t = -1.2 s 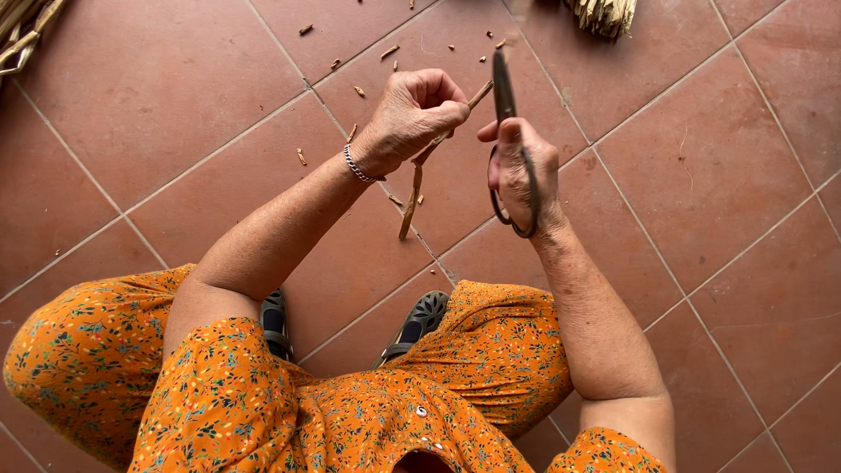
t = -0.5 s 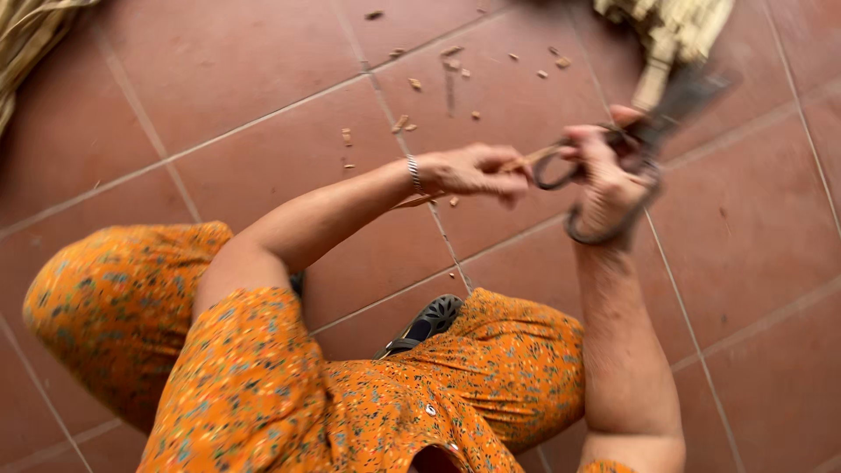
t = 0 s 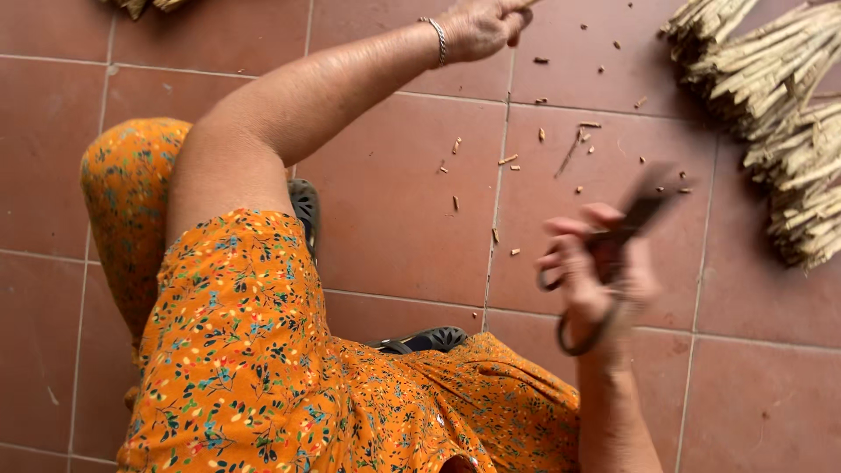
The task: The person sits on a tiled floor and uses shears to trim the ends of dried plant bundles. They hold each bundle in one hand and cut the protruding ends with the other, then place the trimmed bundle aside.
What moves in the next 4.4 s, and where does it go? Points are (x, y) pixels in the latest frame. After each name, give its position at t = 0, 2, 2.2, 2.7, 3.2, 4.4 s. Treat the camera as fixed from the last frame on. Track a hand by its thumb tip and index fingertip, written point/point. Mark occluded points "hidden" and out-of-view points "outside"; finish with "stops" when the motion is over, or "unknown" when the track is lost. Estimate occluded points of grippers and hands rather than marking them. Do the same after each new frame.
black metal shears: (605, 259) (408, 199) (392, 164) (366, 176) (363, 166) (363, 166)
single dried plant strand: (526, 4) outside outside (312, 56) (342, 71) outside
left hand: (535, 22)/(530, 38) outside outside (348, 14)/(374, 14) (402, 27)/(417, 11) outside
right hand: (572, 242)/(595, 218) (417, 232)/(440, 210) (407, 201)/(421, 176) (376, 199)/(392, 172) (414, 71)/(455, 60) (375, 81)/(388, 50)

